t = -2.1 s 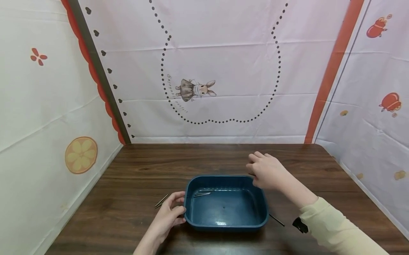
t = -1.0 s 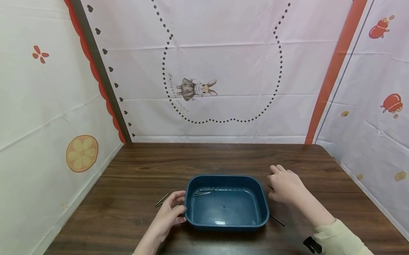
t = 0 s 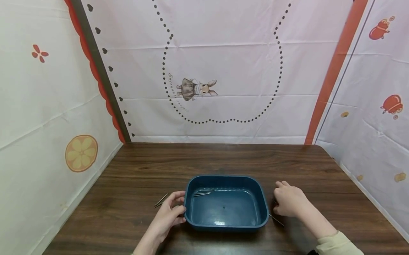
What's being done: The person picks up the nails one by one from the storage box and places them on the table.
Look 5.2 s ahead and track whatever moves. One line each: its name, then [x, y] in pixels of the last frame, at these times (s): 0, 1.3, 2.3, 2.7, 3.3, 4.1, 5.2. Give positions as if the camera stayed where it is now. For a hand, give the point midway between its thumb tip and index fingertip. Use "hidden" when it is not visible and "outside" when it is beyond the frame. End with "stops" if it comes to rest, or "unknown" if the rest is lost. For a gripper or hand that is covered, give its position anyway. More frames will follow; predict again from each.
right hand: [278, 209] [277, 215] [277, 215] [276, 215] [274, 214] [276, 208] [274, 190]

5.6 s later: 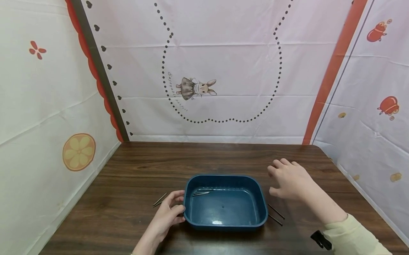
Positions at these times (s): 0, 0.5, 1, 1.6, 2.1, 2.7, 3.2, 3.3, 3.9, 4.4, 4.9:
right hand: [271, 185] [262, 176] [254, 176] [241, 172] [228, 173] [213, 180] [206, 183] [205, 184] [199, 191] [197, 196] [197, 198]

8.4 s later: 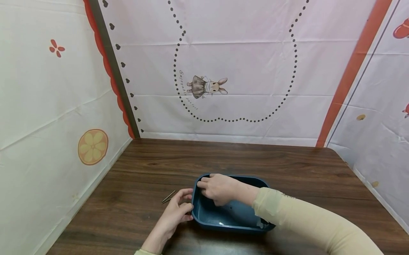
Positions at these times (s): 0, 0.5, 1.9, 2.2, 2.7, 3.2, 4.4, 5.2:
right hand: [206, 198] [208, 191] [222, 182] [228, 180] [240, 178] [249, 176] [275, 186] [283, 199]

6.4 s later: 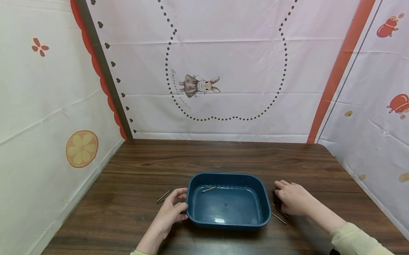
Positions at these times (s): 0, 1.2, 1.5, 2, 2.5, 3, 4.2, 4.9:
right hand: [282, 203] [281, 203] [280, 203] [280, 203] [280, 197] [279, 184] [264, 162] [237, 154]

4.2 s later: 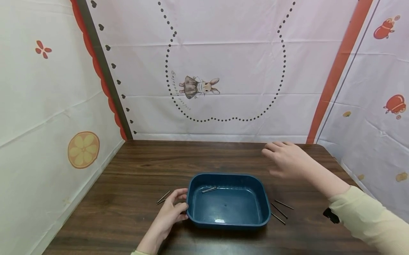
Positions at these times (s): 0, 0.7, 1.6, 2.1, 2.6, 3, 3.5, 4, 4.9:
right hand: [264, 163] [237, 155] [214, 158] [210, 166] [206, 172] [204, 178] [202, 184] [200, 189] [201, 196]

